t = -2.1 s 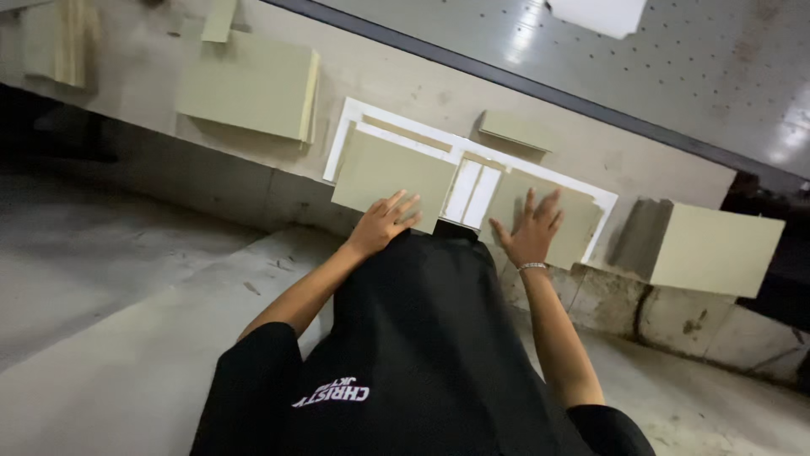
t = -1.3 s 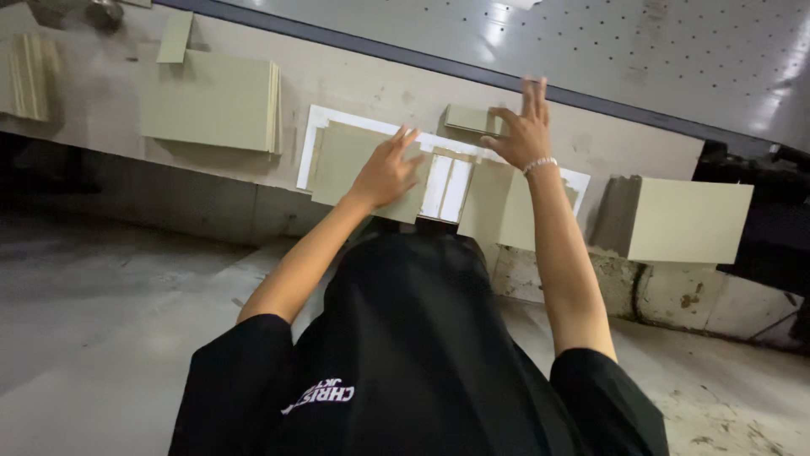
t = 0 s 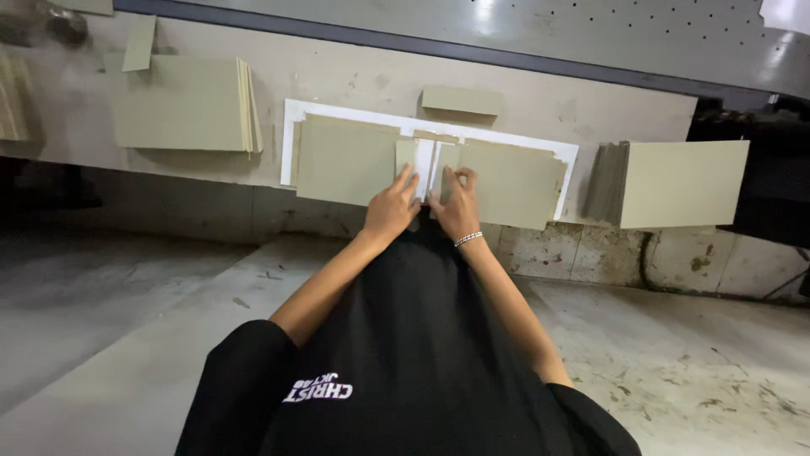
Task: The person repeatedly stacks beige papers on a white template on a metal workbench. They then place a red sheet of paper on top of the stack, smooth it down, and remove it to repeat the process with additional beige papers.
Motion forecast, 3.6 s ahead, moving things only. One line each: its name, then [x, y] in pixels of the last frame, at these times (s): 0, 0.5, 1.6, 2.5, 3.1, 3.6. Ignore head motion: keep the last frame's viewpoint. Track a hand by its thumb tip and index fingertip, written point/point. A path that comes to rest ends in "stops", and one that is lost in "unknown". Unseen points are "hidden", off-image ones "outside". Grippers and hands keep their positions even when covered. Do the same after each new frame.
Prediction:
narrow beige strip: [405, 165] [420, 164] [420, 172] [417, 180] stops
left hand: [418, 202]/[419, 178] [426, 200]/[428, 175] [425, 183]/[427, 159] [372, 166]/[358, 145] [344, 154]/[327, 137] [339, 154]/[322, 136]
right hand: [430, 195]/[447, 168] [431, 188]/[445, 163] [432, 190]/[444, 142] [480, 184]/[527, 148] [499, 181]/[546, 136] [522, 118]/[557, 86]

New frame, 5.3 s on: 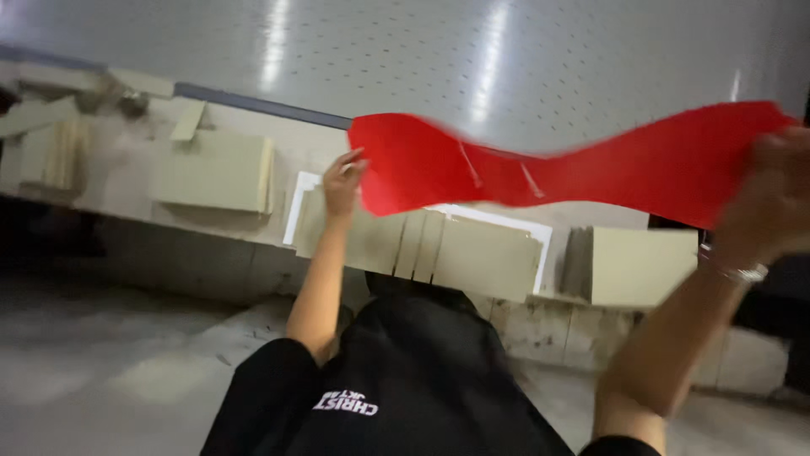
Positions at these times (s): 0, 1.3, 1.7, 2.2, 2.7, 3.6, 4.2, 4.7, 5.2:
red sheet with white back: [532, 177] [426, 237] [426, 238] [417, 238] [412, 238] [411, 237] [413, 238] [417, 235] [418, 234]
left hand: [362, 161]/[361, 159] [296, 209]/[310, 185] [296, 209]/[310, 184] [302, 207]/[314, 182] [298, 210]/[310, 184] [298, 211]/[308, 184] [301, 209]/[309, 186] [325, 203]/[311, 176] [363, 206]/[344, 180]
right hand: [756, 168]/[766, 154] [530, 253]/[536, 241] [530, 253]/[535, 241] [529, 250]/[534, 239] [529, 249]/[536, 237] [525, 250]/[533, 236] [528, 250]/[534, 237] [383, 234]/[381, 213] [505, 230]/[527, 211]

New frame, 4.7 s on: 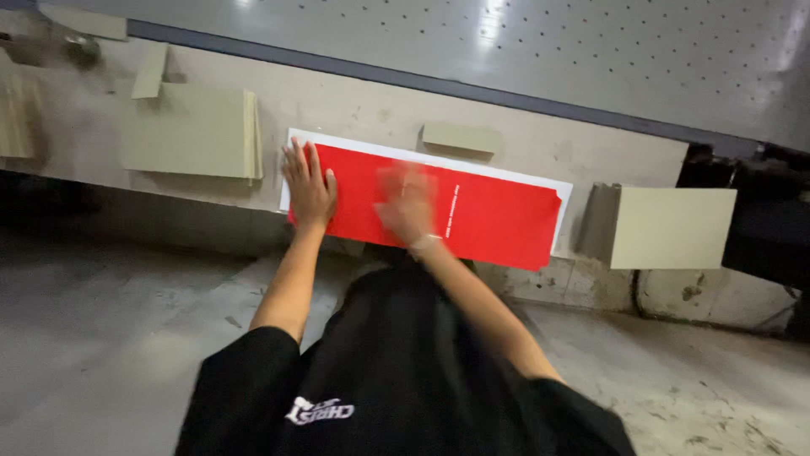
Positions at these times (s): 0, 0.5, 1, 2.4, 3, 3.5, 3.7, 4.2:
large beige board: hidden hidden hidden hidden [357, 143] outside stops
large beige board: hidden hidden hidden hidden [524, 180] outside stops
narrow beige strip: hidden hidden hidden hidden [457, 160] outside stops
narrow beige strip: hidden hidden hidden hidden [436, 154] outside stops
red sheet with white back: [428, 205] [429, 203] [427, 211] [425, 207] [447, 147] outside stops
left hand: [327, 171]/[309, 142] [368, 174]/[346, 145] [348, 171]/[336, 144] [397, 236]/[425, 233] [304, 128]/[297, 121] outside [397, 129]/[392, 123] [417, 188]/[404, 193]
right hand: [391, 203]/[389, 182] [523, 197]/[550, 176] [507, 197]/[529, 188] [447, 243]/[431, 226] [598, 199]/[601, 193] outside [536, 150]/[544, 151] [609, 251]/[664, 233]

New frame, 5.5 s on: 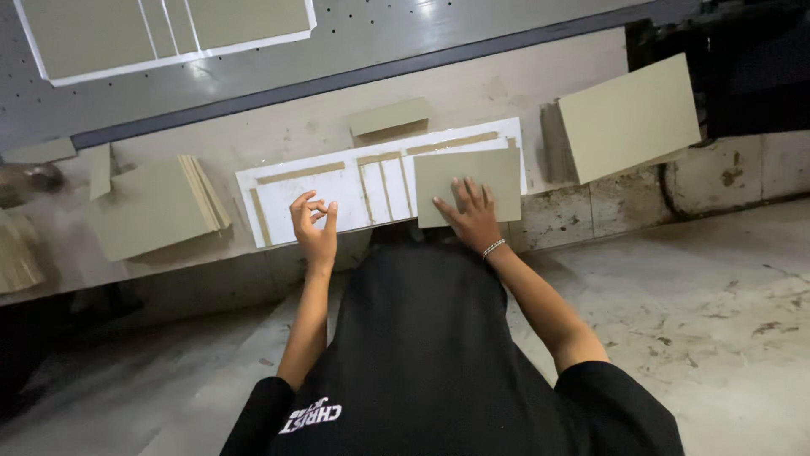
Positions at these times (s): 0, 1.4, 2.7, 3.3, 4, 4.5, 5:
large beige board: [468, 187] [452, 181] [464, 176] stops
large beige board: [146, 209] [128, 225] [305, 216] [303, 205] stops
narrow beige strip: hidden hidden [376, 118] [409, 154] [398, 167] [394, 184] [400, 186]
narrow beige strip: hidden hidden hidden hidden hidden [387, 187] [352, 186]
left hand: [332, 201]/[323, 209] [166, 239]/[157, 213] [352, 243]/[356, 227] [383, 148]/[374, 107] [401, 183]/[396, 168] [387, 193]/[385, 185] [360, 203]/[360, 184]
right hand: [447, 211]/[432, 197] [425, 211]/[422, 168] [393, 135]/[383, 109] [413, 176]/[423, 153] [392, 185]/[399, 172] [387, 206]/[393, 189] [393, 209]/[405, 179]

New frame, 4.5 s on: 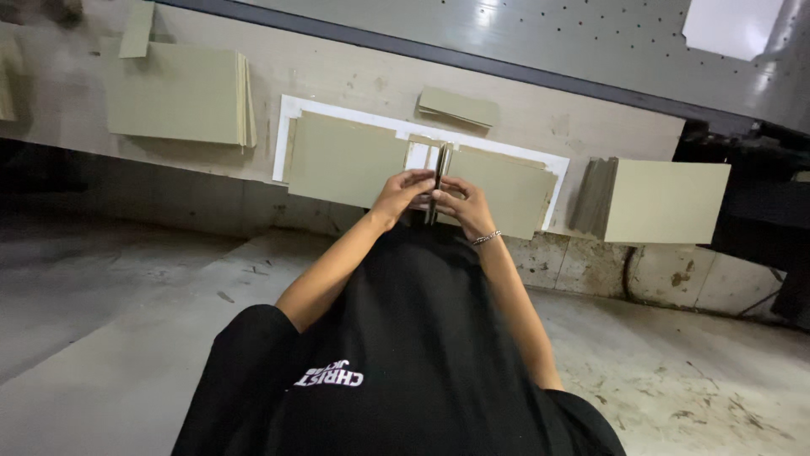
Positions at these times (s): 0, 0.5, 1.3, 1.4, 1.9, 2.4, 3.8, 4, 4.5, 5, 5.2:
narrow beige strip: [438, 175] [402, 160] [416, 169] [416, 167] [416, 166] [413, 173] stops
left hand: [438, 181]/[435, 171] [403, 179]/[410, 161] [417, 174]/[418, 162] [419, 175]/[418, 164] [413, 178]/[417, 158] [410, 196]/[418, 149] [410, 185]/[416, 152] [412, 178]/[416, 149] [362, 169]/[346, 139] [296, 161]/[301, 166] [282, 184]/[279, 209]
right hand: [431, 192]/[439, 179] [430, 197]/[451, 174] [424, 196]/[440, 170] [426, 194]/[440, 168] [430, 192]/[441, 168] [427, 195]/[441, 156] [423, 191]/[431, 149] [423, 190]/[433, 147] [480, 173]/[490, 175] [378, 33]/outside [346, 17]/outside

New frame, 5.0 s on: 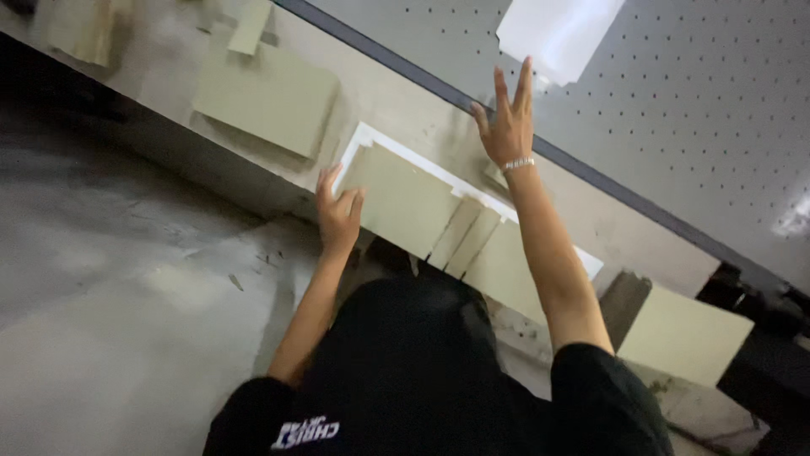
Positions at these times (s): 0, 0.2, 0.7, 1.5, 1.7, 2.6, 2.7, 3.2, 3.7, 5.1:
red sheet with white back: [557, 32] [557, 32] outside [573, 180] [471, 244] [465, 241] [463, 240] [455, 238] [457, 233] [464, 230]
left hand: [361, 194]/[363, 197] [343, 212]/[330, 232] [381, 177]/[380, 159] [429, 136]/[431, 112] [360, 175]/[374, 151] [355, 184]/[374, 160] [353, 181]/[371, 157] [352, 178]/[370, 156] [354, 170]/[371, 148] [488, 258]/[503, 237]
right hand: [474, 101]/[497, 64] [449, 76]/[484, 24] outside [755, 267]/[794, 271] [582, 292]/[598, 279] [565, 282]/[576, 272] [564, 282]/[575, 271] [565, 280]/[577, 269] [567, 279]/[578, 269] [539, 246]/[574, 234]

